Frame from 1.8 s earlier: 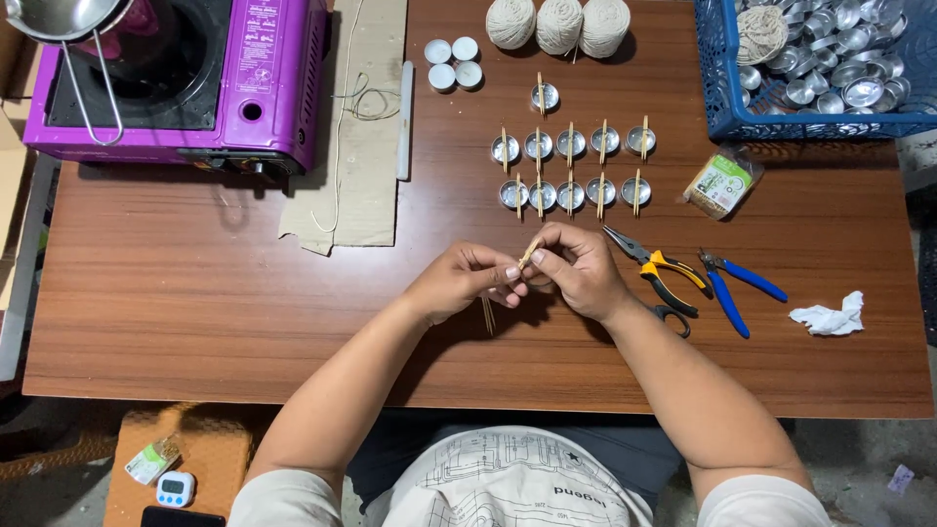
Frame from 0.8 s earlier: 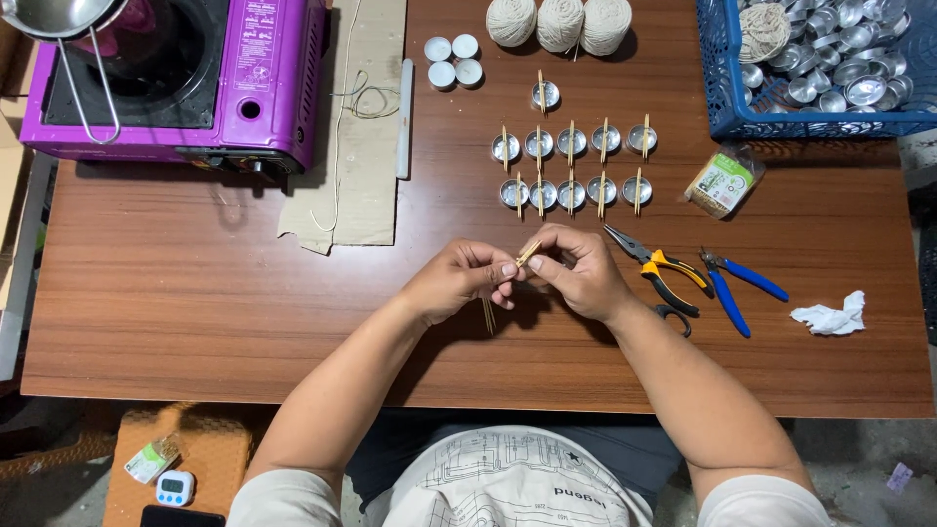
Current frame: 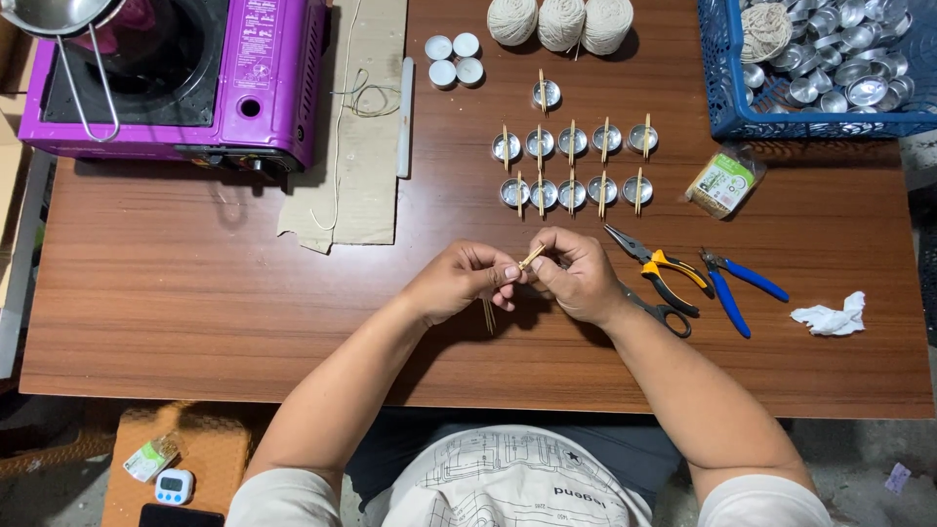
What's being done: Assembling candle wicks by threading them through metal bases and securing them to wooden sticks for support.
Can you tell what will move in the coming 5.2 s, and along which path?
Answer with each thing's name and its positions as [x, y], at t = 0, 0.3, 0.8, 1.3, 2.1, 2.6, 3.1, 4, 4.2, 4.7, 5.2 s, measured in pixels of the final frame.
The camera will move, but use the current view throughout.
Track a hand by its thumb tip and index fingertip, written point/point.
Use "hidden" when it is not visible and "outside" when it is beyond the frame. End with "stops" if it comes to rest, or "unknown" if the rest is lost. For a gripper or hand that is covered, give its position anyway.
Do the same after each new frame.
wooden sticks with wick: [529, 258] [529, 258] [529, 258] [530, 261] [514, 280] [526, 262] [527, 260] [526, 283] [529, 268] [522, 250] [530, 258]
coil of thin wire: hidden hidden hidden hidden hidden hidden [538, 237] [532, 325] [536, 310] [534, 296] [543, 310]
left hand: [521, 269]/[521, 279] [522, 268]/[523, 277] [521, 267]/[521, 277] [522, 265]/[525, 273] [512, 268]/[514, 256] [513, 252]/[516, 269] [524, 282]/[522, 282] [511, 268]/[513, 263] [508, 258]/[510, 257] [512, 263]/[520, 260] [520, 277]/[523, 263]
right hand: [528, 262]/[529, 267] [525, 262]/[523, 267] [527, 259]/[524, 267] [526, 262]/[529, 272] [518, 282]/[520, 284] [537, 254]/[543, 259] [533, 262]/[540, 265] [524, 284]/[530, 293] [535, 272]/[530, 280] [588, 210]/[567, 212] [733, 308]/[737, 286]

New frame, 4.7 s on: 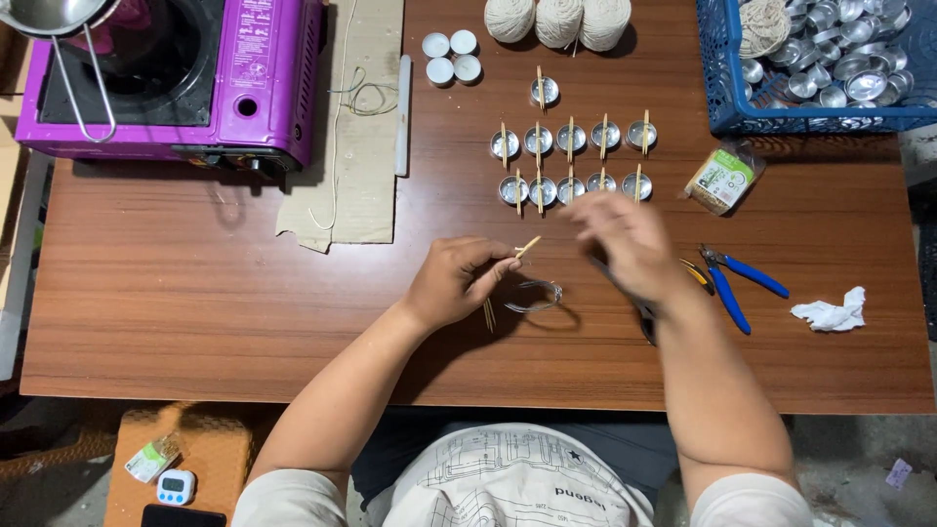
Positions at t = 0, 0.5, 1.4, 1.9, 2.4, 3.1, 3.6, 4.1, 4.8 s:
wooden sticks with wick: [523, 250] [531, 258] [536, 265] [538, 275] [542, 282] [542, 286] [544, 287] [540, 279] [528, 246]
coil of thin wire: [534, 296] [544, 310] [524, 312] [518, 318] [518, 322] [517, 323] [517, 323] [516, 332] [516, 332]
black-handled scissors: [646, 321] [646, 321] [661, 326] [608, 342] [599, 349] [597, 350] [595, 351] [599, 346] [626, 336]
left hand: [513, 263]/[520, 260] [521, 277]/[524, 263] [524, 272]/[532, 271] [524, 281]/[533, 277] [529, 287]/[533, 286] [531, 289]/[533, 289] [528, 292]/[532, 291] [526, 285]/[531, 283] [519, 265]/[526, 264]
right hand: [588, 210]/[568, 212] [734, 307]/[738, 285] [647, 353]/[636, 305] [623, 376]/[594, 344] [615, 380]/[591, 357] [613, 384]/[592, 362] [613, 383]/[592, 361] [611, 375]/[591, 353] [647, 359]/[645, 322]

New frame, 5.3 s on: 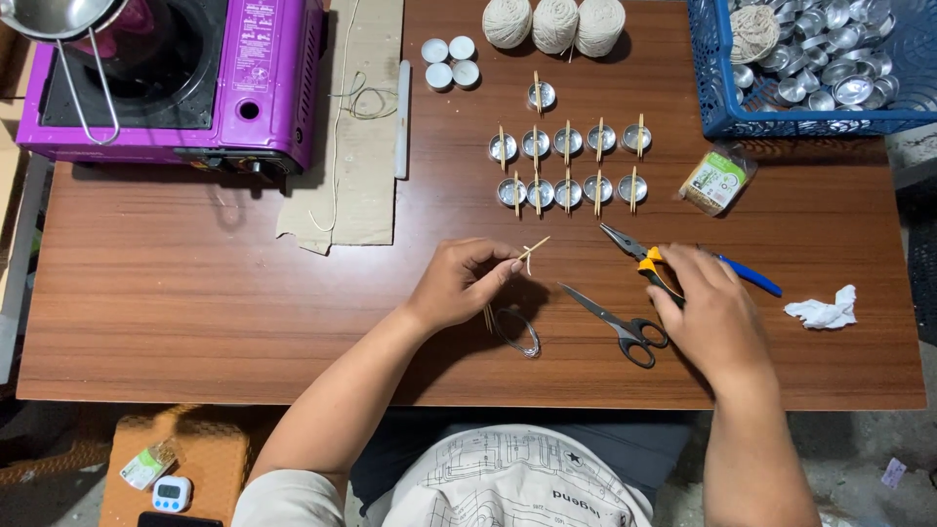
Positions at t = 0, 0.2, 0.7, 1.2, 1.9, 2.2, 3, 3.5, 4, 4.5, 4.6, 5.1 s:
wooden sticks with wick: [529, 252] [531, 254] [530, 257] [537, 265] [538, 266] [537, 265] [539, 264] [539, 264] [531, 282] [521, 306] [522, 304] [534, 281]
yellow and black needle-nose pliers: [649, 259] [650, 260] [599, 317] [571, 326] [568, 324] [569, 324] [569, 317] [572, 319] [567, 337] [557, 359] [557, 357] [570, 329]
left hand: [519, 266]/[526, 264] [520, 261]/[525, 258] [518, 267]/[523, 259] [518, 268]/[523, 265] [517, 267]/[520, 268] [515, 266]/[520, 267] [512, 267]/[520, 264] [515, 266]/[523, 264] [527, 286]/[534, 280] [520, 300]/[529, 293] [519, 294]/[534, 275] [521, 297]/[526, 282]
right hand: [654, 291]/[662, 247] [647, 279]/[660, 241] [592, 330]/[575, 304] [572, 344]/[557, 316] [568, 340]/[554, 314] [571, 341]/[555, 317] [577, 329]/[554, 315] [576, 328]/[552, 323] [576, 339]/[549, 344] [566, 362]/[542, 375] [564, 367]/[539, 367] [570, 335]/[562, 322]

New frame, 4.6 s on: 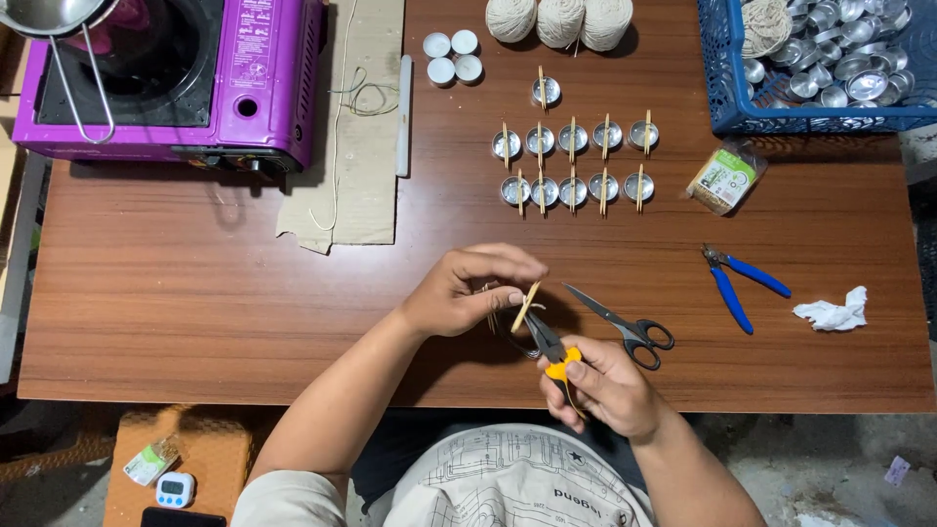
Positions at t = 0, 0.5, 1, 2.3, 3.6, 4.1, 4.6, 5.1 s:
wooden sticks with wick: [526, 306] [538, 283] [535, 312] [534, 283] [516, 272] [516, 271] [523, 271] [536, 269]
yellow and black needle-nose pliers: [562, 362] [575, 332] [578, 347] [577, 334] [649, 301] [670, 277] stops
left hand: [523, 297]/[539, 278] [525, 299]/[530, 284] [528, 297]/[536, 295] [530, 289]/[536, 283] [511, 283]/[515, 276] [511, 285]/[515, 275] [517, 289]/[517, 269] [526, 287]/[527, 267]
right hand: [569, 371]/[543, 370] [575, 337]/[566, 324] [576, 352]/[556, 361] [576, 339]/[556, 347] [637, 318]/[634, 280] [660, 295]/[672, 261] [655, 288]/[674, 254] [556, 271]/[551, 255]

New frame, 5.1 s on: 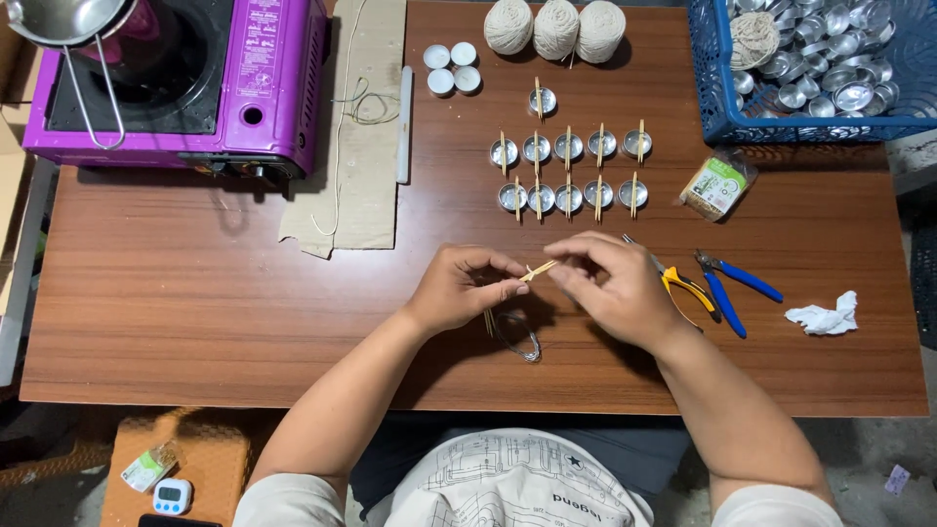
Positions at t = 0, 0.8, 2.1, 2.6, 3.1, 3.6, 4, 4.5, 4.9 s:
wooden sticks with wick: [534, 272] [536, 270] [535, 265] [536, 269] [532, 280] [528, 295] [530, 298] [539, 294] [538, 291]
left hand: [525, 290]/[526, 270] [532, 281]/[534, 276] [528, 277]/[533, 274] [529, 282]/[530, 281] [522, 289]/[520, 292] [523, 299]/[521, 304] stops
right hand: [554, 273]/[549, 258] [550, 256]/[546, 263] [539, 269]/[527, 261] [536, 271]/[531, 266] [535, 281]/[533, 258] [537, 288]/[534, 283] [538, 289]/[535, 286] [532, 296]/[529, 265] [534, 295]/[534, 269]

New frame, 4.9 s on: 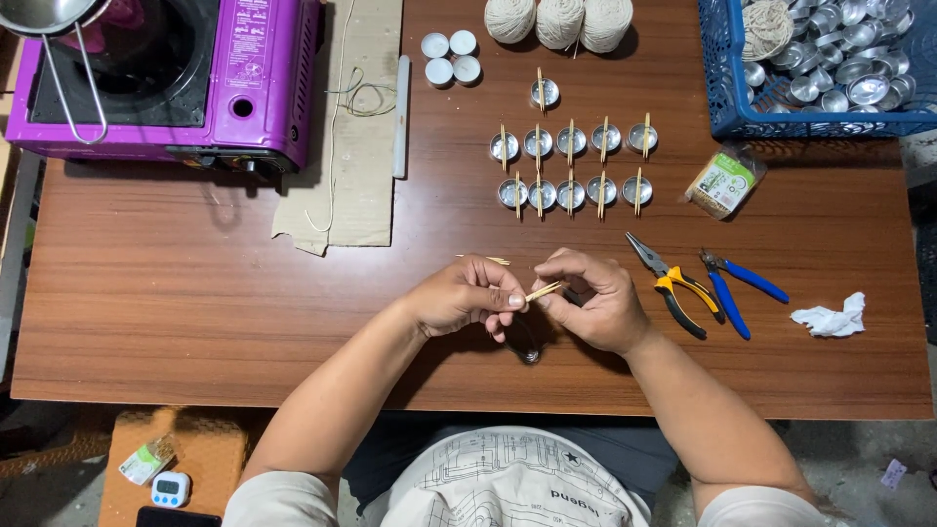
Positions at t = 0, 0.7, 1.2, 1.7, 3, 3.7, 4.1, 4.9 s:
wooden sticks with wick: [539, 293] [537, 282] [534, 281] [442, 192] [465, 202] [528, 256] [539, 267] [537, 287]
coil of thin wire: [520, 341] [520, 341] [520, 341] [520, 341] [520, 341] [569, 319] [565, 292] [550, 309]
left hand: [524, 303]/[522, 307] [523, 292]/[523, 297] [519, 290]/[519, 296] [441, 208]/[447, 211] [461, 216]/[468, 219] [520, 265]/[523, 263] [533, 280]/[535, 282] [538, 291]/[537, 295]
right hand: [534, 297]/[535, 271] [544, 294]/[542, 262] [541, 282]/[536, 268] [550, 265]/[542, 260] [559, 324]/[549, 318] [554, 304]/[551, 309] [546, 286]/[574, 277] [538, 287]/[534, 280]

